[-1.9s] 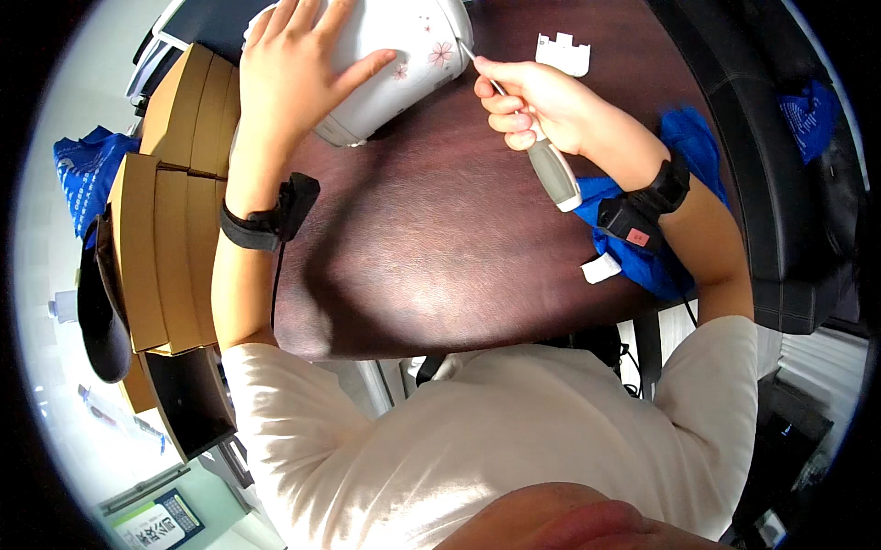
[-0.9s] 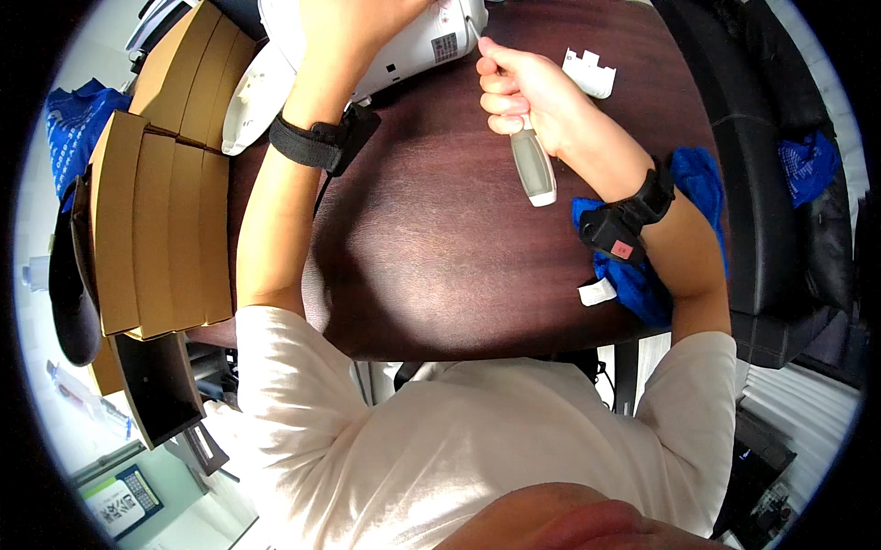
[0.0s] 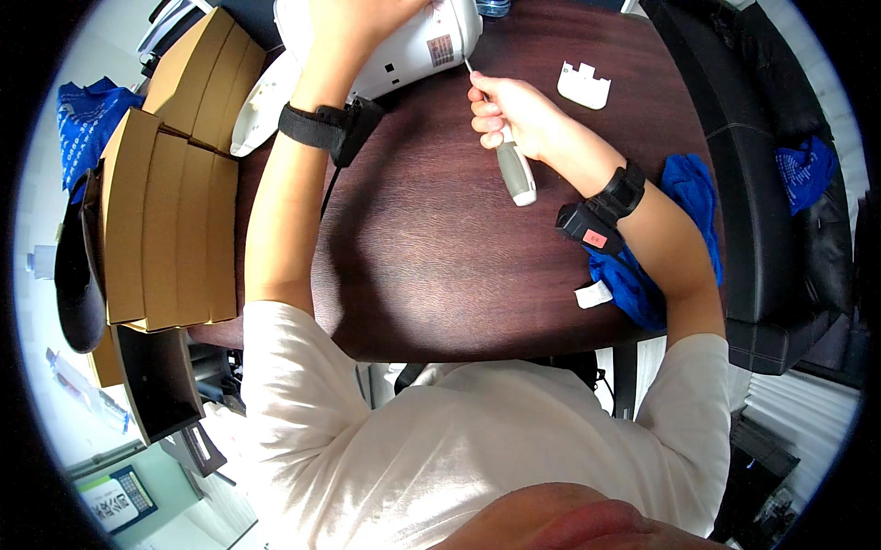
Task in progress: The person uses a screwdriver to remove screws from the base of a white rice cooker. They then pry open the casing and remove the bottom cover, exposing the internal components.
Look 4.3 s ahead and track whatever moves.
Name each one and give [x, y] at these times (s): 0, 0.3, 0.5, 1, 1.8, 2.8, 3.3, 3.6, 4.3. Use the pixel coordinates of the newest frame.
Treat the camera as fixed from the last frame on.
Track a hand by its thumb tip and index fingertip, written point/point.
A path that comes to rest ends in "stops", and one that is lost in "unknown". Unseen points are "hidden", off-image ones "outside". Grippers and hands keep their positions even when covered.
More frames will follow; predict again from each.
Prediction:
white rice cooker: [385, 27] [379, 24] [367, 19] [367, 5] [362, 8] [352, 9] [354, 10] [358, 14] [364, 17]
screwdriver with grey and white handle: [502, 129] [498, 116] [486, 104] [474, 87] [463, 89] [457, 94] [468, 82] [480, 67] [494, 58]
left hand: outside outside outside outside outside [317, 18]/[254, 23] [304, 22]/[284, 45] [279, 18]/[282, 37] [337, 20]/[293, 27]
right hand: [470, 72]/[473, 95] [460, 58]/[463, 81] [446, 50]/[447, 72] [435, 32]/[436, 52] [432, 42]/[436, 63] [431, 45]/[432, 65] [435, 33]/[437, 55] [441, 17]/[438, 41] [451, 6]/[449, 35]

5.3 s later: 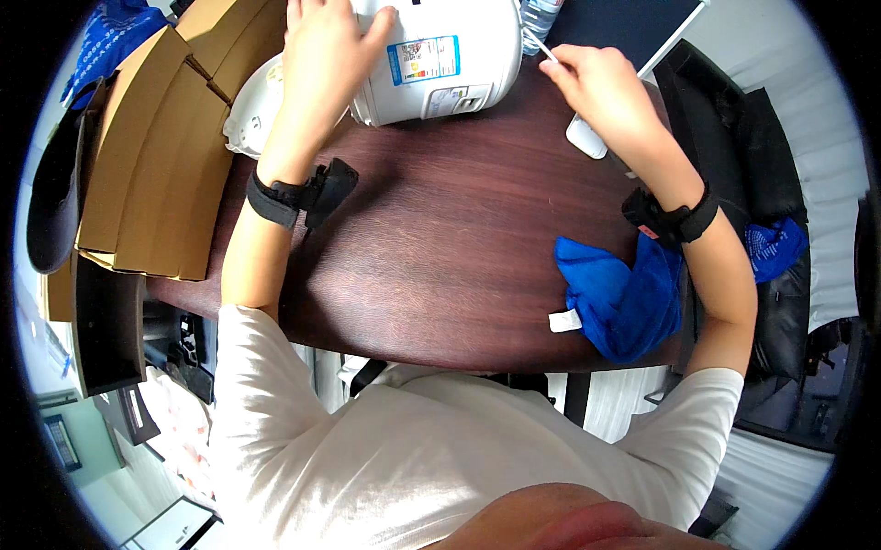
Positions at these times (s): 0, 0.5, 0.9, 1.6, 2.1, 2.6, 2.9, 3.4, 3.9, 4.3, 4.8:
white rice cooker: [420, 48] [431, 45] [428, 45] [431, 51] [429, 46] [428, 42] [427, 37] [427, 37] [419, 32] [418, 27] [413, 24]
screwdriver with grey and white handle: [581, 89] [566, 119] [552, 119] [537, 147] [550, 124] [544, 121] [547, 114] [549, 128] [540, 81] [536, 69] [526, 69]
left hand: [392, 7]/outside [471, 3]/outside [475, 5]/outside [478, 10]/outside [480, 17]/outside [477, 18]/outside [475, 19]/outside [479, 47]/outside [459, 11]/outside outside [384, 26]/[339, 24]
right hand: [546, 61]/[556, 69] [523, 52]/[523, 79] [517, 57]/[514, 83] [513, 73]/[508, 106] [516, 69]/[515, 86] [514, 59]/[511, 79] [512, 57]/[510, 78] [513, 59]/[510, 84] [478, 31]/[508, 50] [470, 22]/[503, 42] [472, 14]/[503, 56]

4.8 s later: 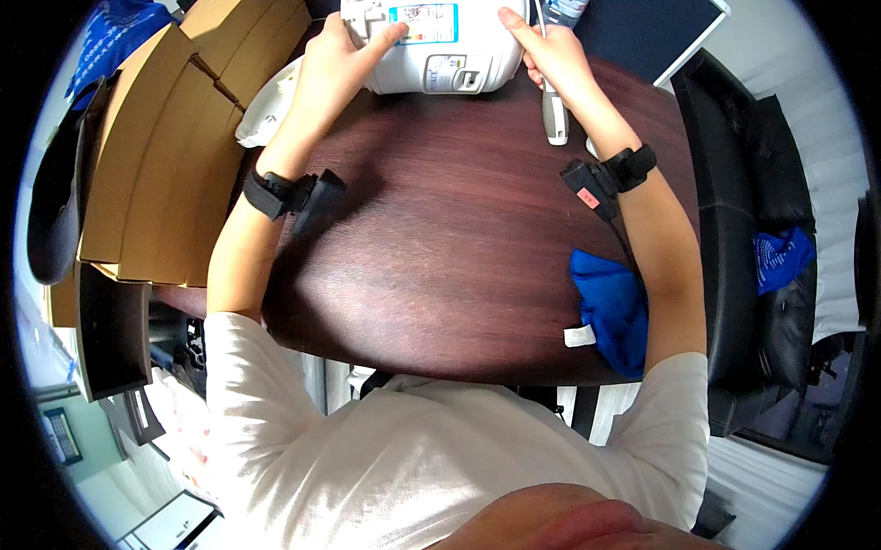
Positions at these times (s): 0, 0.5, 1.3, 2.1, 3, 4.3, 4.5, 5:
white rice cooker: [432, 25] [442, 32] [436, 50] [431, 39] [429, 77] stops
screwdriver with grey and white handle: [549, 77] [616, 81] [576, 157] [545, 149] [549, 236] [553, 215] stops
left hand: [402, 27]/[354, 23] [397, 4]/[346, 9] [539, 185]/[512, 171] outside [450, 45]/outside [476, 65]/outside [472, 62]/outside [452, 61]/outside
right hand: [495, 17]/[525, 62] [604, 22]/[579, 37] [577, 123]/[552, 106] [545, 113]/[527, 144] [550, 204]/[532, 237] [544, 171]/[541, 206] [546, 166]/[543, 202] [534, 166]/[535, 207]

